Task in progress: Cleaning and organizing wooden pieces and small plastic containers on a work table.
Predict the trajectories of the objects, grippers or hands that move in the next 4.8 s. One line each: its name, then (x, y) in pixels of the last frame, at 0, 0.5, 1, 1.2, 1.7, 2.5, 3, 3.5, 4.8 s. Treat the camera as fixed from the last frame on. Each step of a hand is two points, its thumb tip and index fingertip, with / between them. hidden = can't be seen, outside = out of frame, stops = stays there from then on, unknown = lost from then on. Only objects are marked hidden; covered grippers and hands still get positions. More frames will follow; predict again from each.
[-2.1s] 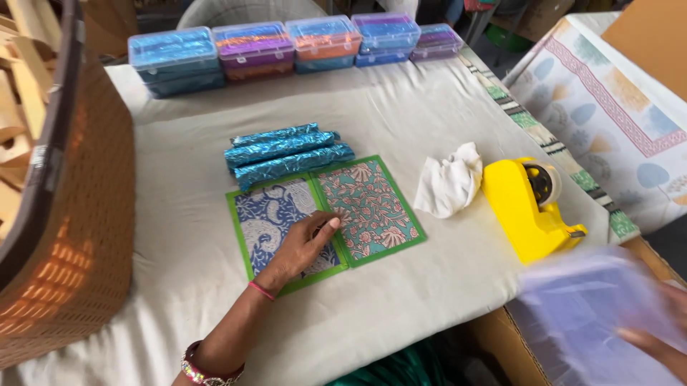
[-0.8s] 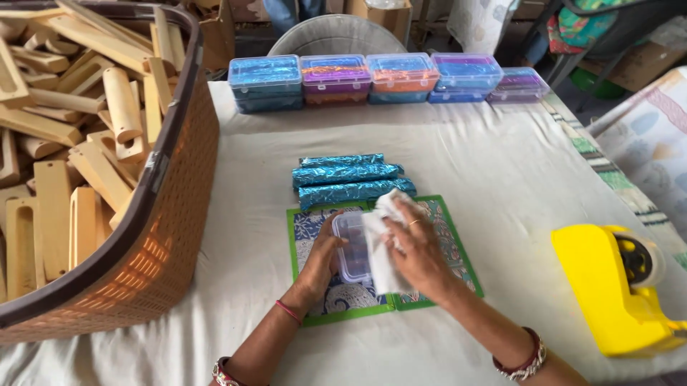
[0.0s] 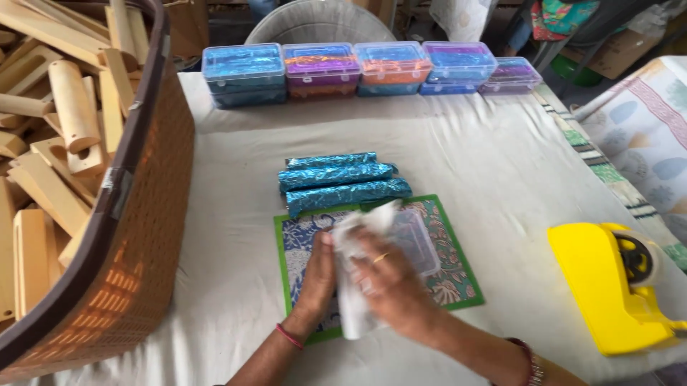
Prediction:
clear hinged plastic box: (392, 247) (373, 259) (375, 249) (354, 253) (360, 238) (352, 221) (408, 264) (389, 262) (350, 228)
white cloth: (356, 263) (388, 251) (444, 204) (412, 234) (424, 234) (382, 306) (396, 278) (431, 242) (414, 271)
left hand: (336, 241)/(336, 229) (356, 256)/(339, 235) (331, 254)/(326, 226) (310, 243)/(317, 230) (315, 255)/(319, 240) (319, 251)/(281, 227) (385, 302)/(371, 245) (374, 298)/(362, 235) (330, 252)/(329, 233)
right hand: (361, 273)/(358, 257) (383, 253)/(389, 226) (448, 199)/(442, 194) (409, 232)/(397, 217) (412, 245)/(424, 215) (379, 296)/(379, 267) (423, 294)/(411, 284) (450, 241)/(432, 233) (399, 270)/(398, 233)

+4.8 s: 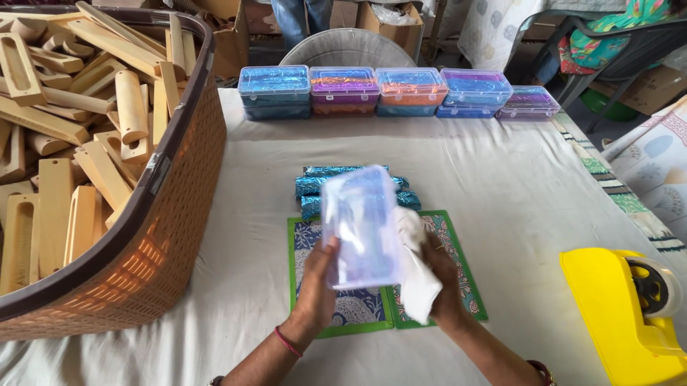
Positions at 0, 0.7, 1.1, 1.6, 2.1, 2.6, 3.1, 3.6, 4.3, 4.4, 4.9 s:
clear hinged plastic box: (361, 228) (337, 216) (373, 259) (373, 252) (374, 248) (374, 264) (389, 272) (389, 273) (389, 277) (389, 277) (364, 263)
white cloth: (414, 266) (366, 296) (452, 258) (430, 243) (428, 247) (456, 230) (355, 245) (386, 240) (374, 258) (365, 252) (394, 235)
left hand: (340, 246)/(342, 233) (329, 242)/(343, 234) (344, 242)/(342, 236) (377, 320)/(368, 244) (381, 290)/(363, 244) (318, 228)/(340, 234) (310, 228)/(350, 215) (331, 239)/(354, 219) (331, 250)/(355, 220) (341, 253)/(357, 220) (312, 241)/(342, 209)
right hand: (402, 268)/(403, 233) (380, 311)/(370, 295) (471, 259)/(465, 248) (434, 250)/(431, 225) (425, 262)/(421, 232) (459, 228)/(467, 201) (364, 276)/(349, 259) (389, 256)/(391, 227) (374, 272)/(374, 238) (369, 286)/(365, 261) (399, 257)/(397, 232)

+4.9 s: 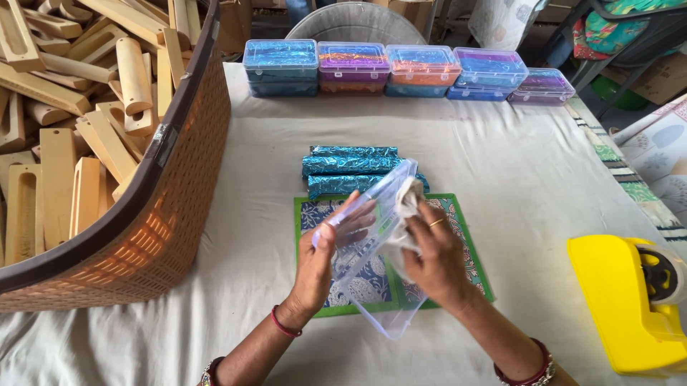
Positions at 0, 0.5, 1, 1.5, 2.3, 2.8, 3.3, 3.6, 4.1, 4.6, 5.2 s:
clear hinged plastic box: (376, 247) (357, 230) (375, 222) (401, 229) (386, 224) (407, 229) (366, 206) (383, 216) (382, 224) (320, 185) (374, 223)
white cloth: (404, 220) (398, 238) (386, 233) (382, 231) (350, 321) (366, 278) (381, 238) (376, 254) (348, 312) (441, 218) (404, 252)
left hand: (324, 223)/(353, 191) (320, 202)/(322, 184) (344, 224)/(358, 213) (372, 248)/(373, 220) (357, 242)/(361, 225) (365, 250)/(374, 229) (327, 225)/(350, 211) (353, 243)/(361, 229) (355, 249)/(366, 213) (274, 198)/(310, 190) (318, 201)/(351, 211)
right hand: (408, 242)/(407, 217) (406, 235)/(402, 218) (390, 257)/(383, 235) (384, 246)/(389, 233) (351, 312)/(337, 287) (388, 259)/(381, 249) (384, 253)/(386, 227) (381, 250)/(388, 230) (355, 300)/(344, 260) (449, 222)/(442, 202) (408, 220)/(397, 196)

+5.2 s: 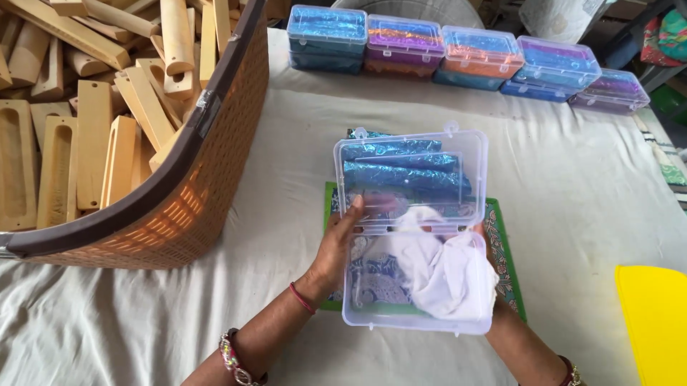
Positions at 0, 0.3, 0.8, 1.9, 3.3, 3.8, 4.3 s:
clear hinged plastic box: (414, 231) (457, 277) (380, 205) (360, 179) (397, 230) (410, 267) (386, 235)
white cloth: (442, 266) (424, 309) (446, 244) (401, 272) (437, 257) (410, 290) (424, 269)
left hand: (359, 200)/(389, 214) (399, 238)/(414, 210) (331, 180)/(353, 177) (343, 210)/(342, 188) (362, 212)/(371, 197) (372, 219)/(382, 206) (348, 200)/(360, 194)
right hand: (453, 233)/(441, 204) (453, 236)/(443, 206) (457, 235)/(450, 202) (403, 307)/(392, 294) (442, 237)/(440, 214) (434, 248)/(391, 257) (470, 229)/(419, 230)

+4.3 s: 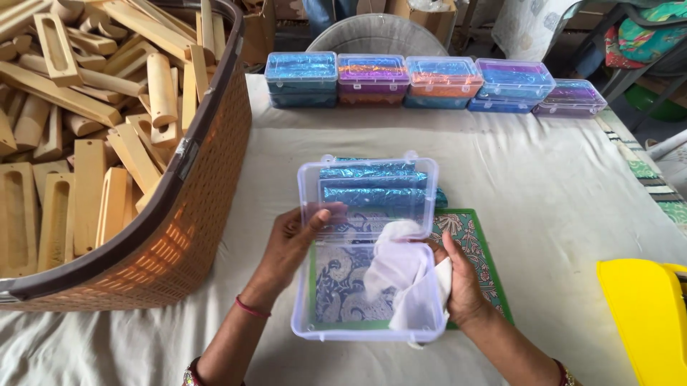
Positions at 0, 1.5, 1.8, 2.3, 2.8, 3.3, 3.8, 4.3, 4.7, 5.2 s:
clear hinged plastic box: (368, 247) (402, 251) (392, 239) (406, 249) (417, 247) (351, 213) (385, 229) (380, 210) (327, 247) (312, 249)
white cloth: (408, 277) (415, 246) (404, 302) (408, 289) (444, 304) (457, 251) (409, 280) (407, 324) (541, 265) (564, 264)
left hand: (327, 217)/(342, 211) (382, 264)/(386, 241) (363, 249)/(378, 237) (377, 261)/(386, 244) (390, 276)/(391, 240) (319, 217)/(337, 206) (330, 225)/(362, 223) (335, 218)/(353, 211) (301, 226)/(308, 227) (278, 212)/(284, 216)
right hand: (446, 232)/(400, 239) (407, 275)/(412, 251) (378, 318)/(369, 297) (403, 273)/(402, 257) (394, 312)/(393, 302) (477, 235)/(467, 217) (427, 239)/(395, 229) (419, 255)/(395, 256) (536, 207)/(542, 203) (454, 223)/(455, 206)

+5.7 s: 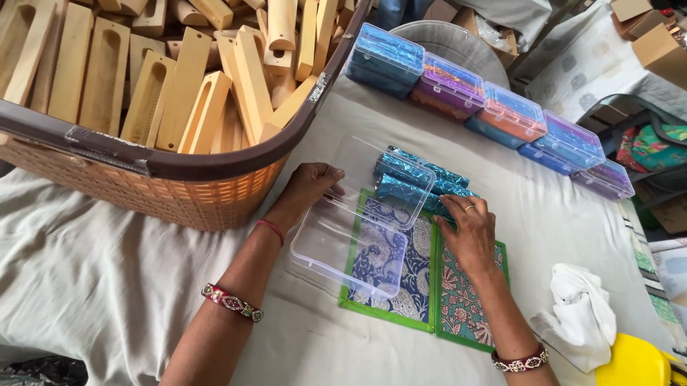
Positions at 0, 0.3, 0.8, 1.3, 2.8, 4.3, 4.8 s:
clear hinged plastic box: (360, 220) (359, 221) (352, 216) (397, 228) (402, 223) stops
blue foil-wrapped roll: (421, 200) (420, 202) (434, 210) (512, 272) (426, 251) (390, 236) (391, 236)
left hand: (341, 172)/(343, 182) (343, 173)/(342, 184) (343, 169)/(345, 180) (381, 185)/(383, 177) (375, 245)/(392, 221) (376, 249)/(398, 228) (396, 254)/(394, 234)
right hand: (434, 219)/(442, 197) (432, 222)/(441, 199) (437, 223)/(444, 200) (535, 299)/(543, 275) (467, 291)/(473, 253) (429, 259)/(431, 256) (429, 260)/(441, 238)

